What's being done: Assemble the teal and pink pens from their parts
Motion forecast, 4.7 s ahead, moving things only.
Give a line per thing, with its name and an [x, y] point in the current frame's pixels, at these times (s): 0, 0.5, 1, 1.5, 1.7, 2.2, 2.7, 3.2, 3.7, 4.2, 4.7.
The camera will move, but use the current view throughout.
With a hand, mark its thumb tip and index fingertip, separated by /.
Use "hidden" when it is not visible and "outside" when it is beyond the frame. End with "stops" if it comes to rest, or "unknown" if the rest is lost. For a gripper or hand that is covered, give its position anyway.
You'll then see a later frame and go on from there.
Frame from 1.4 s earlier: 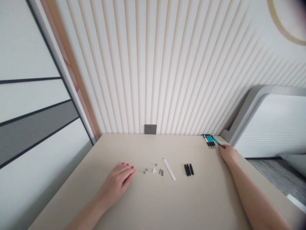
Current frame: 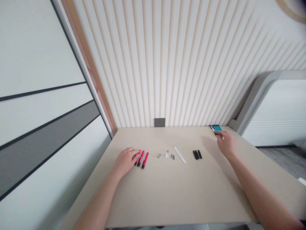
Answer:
pink pen barrel: [138, 157] [139, 153] [147, 153] [151, 159] [151, 158] [154, 159] [155, 159] [157, 162] [159, 158] [155, 154] [157, 157]
small white plastic pen part: hidden hidden hidden hidden [164, 155] [162, 159] [162, 159] [165, 163] [165, 156] hidden hidden
left hand: [139, 154]/[141, 154] [138, 154]/[140, 154] [145, 155]/[150, 152] [150, 159]/[152, 159] [151, 159]/[153, 159] [154, 161]/[154, 161] [155, 161]/[155, 161] [156, 165]/[157, 163] [154, 159]/[157, 160] [153, 157]/[154, 157] [153, 159]/[155, 157]
right hand: [218, 136]/[213, 133] [179, 151]/[175, 149] [174, 153]/[171, 151] [168, 158]/[166, 158] [168, 158]/[166, 157] [165, 162]/[159, 157] [165, 163]/[159, 157] [164, 165]/[159, 164] [169, 161]/[164, 155] [178, 154]/[178, 154] [178, 153]/[180, 155]

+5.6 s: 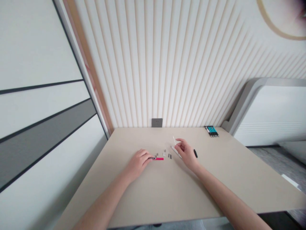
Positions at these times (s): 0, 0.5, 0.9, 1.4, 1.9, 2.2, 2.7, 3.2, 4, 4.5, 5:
pink pen barrel: [157, 158] [157, 157] [157, 157] [157, 156] [156, 155] [156, 158] [155, 158] [153, 154] stops
white ink refill: [176, 142] [173, 148] [171, 151] [172, 151] [166, 155] [165, 157] [164, 158] [164, 154] stops
right hand: [176, 146]/[176, 142] [173, 150]/[174, 148] [171, 153]/[172, 152] [170, 154]/[171, 153] [169, 155]/[167, 156] [168, 158]/[167, 161] [166, 160]/[164, 162] [172, 156]/[170, 153] [174, 153]/[169, 153] [173, 155]/[168, 155] [173, 155]/[168, 155]

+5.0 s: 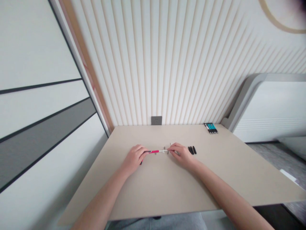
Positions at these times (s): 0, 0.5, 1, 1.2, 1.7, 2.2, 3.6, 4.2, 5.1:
pink pen barrel: [152, 151] [152, 152] [153, 153] [154, 155] [150, 149] [145, 144] [150, 150] [151, 150] [157, 155]
white ink refill: [163, 151] [163, 150] [163, 153] [163, 154] [159, 148] [156, 141] [160, 149] [161, 150] hidden
black pen grip: [192, 150] [192, 150] [192, 150] [192, 150] [192, 150] hidden hidden [182, 142] [168, 155]
left hand: [147, 153]/[149, 153] [147, 153]/[149, 152] [149, 154]/[150, 154] [149, 155]/[150, 155] [145, 151]/[147, 150] [141, 147]/[143, 146] [146, 152]/[147, 151] [146, 152]/[148, 151] [151, 156]/[152, 156]
right hand: [171, 151]/[167, 152] [172, 150]/[168, 150] [170, 153]/[166, 152] [168, 154]/[164, 153] [171, 147]/[167, 145] [180, 143]/[176, 143] [189, 147]/[192, 150] [182, 144]/[181, 146] [167, 157]/[166, 154]

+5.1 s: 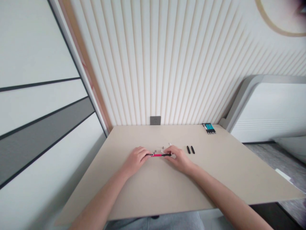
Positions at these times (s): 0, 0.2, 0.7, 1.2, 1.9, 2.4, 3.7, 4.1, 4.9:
right hand: [166, 157]/[164, 154] [166, 157]/[163, 153] [165, 158]/[164, 152] [168, 153]/[163, 151] [167, 156]/[165, 154] [170, 150]/[166, 147] [169, 152]/[167, 157] [168, 154]/[168, 158] [169, 153]/[168, 153]

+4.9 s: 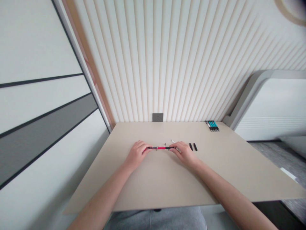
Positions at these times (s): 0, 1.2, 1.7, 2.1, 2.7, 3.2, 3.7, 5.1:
pink pen barrel: [159, 148] [160, 150] [159, 150] [152, 143] [153, 144] [155, 146] stops
black pen grip: [169, 148] [168, 149] [167, 151] [161, 142] [163, 143] [164, 145] [167, 146] [166, 146]
left hand: [152, 150]/[152, 149] [152, 151]/[152, 150] [151, 151]/[151, 150] [144, 145]/[145, 145] [145, 146]/[146, 146] [147, 148]/[148, 148] [149, 149]/[150, 148] [149, 148]/[150, 148]
right hand: [172, 149]/[170, 150] [172, 150]/[171, 152] [171, 152]/[171, 155] [172, 142]/[169, 141] [174, 143]/[173, 143] [171, 145]/[170, 145] [172, 143]/[171, 150] [171, 147]/[169, 149]

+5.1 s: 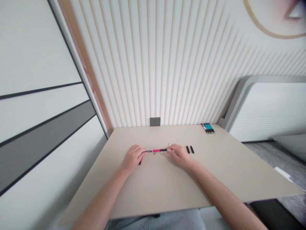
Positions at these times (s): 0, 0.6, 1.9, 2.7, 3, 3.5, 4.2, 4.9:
pink pen barrel: [154, 151] [155, 151] [159, 151] [158, 150] [159, 150] [159, 149] [156, 151] [201, 127]
black pen grip: [164, 150] [165, 150] [167, 150] [166, 149] [167, 150] [167, 149] [163, 153] [205, 131]
right hand: [168, 150]/[166, 153] [167, 152]/[164, 151] [168, 152]/[166, 150] [168, 152]/[165, 150] [168, 153]/[165, 151] [168, 152]/[165, 149] [167, 154]/[165, 154] [206, 131]/[204, 133]

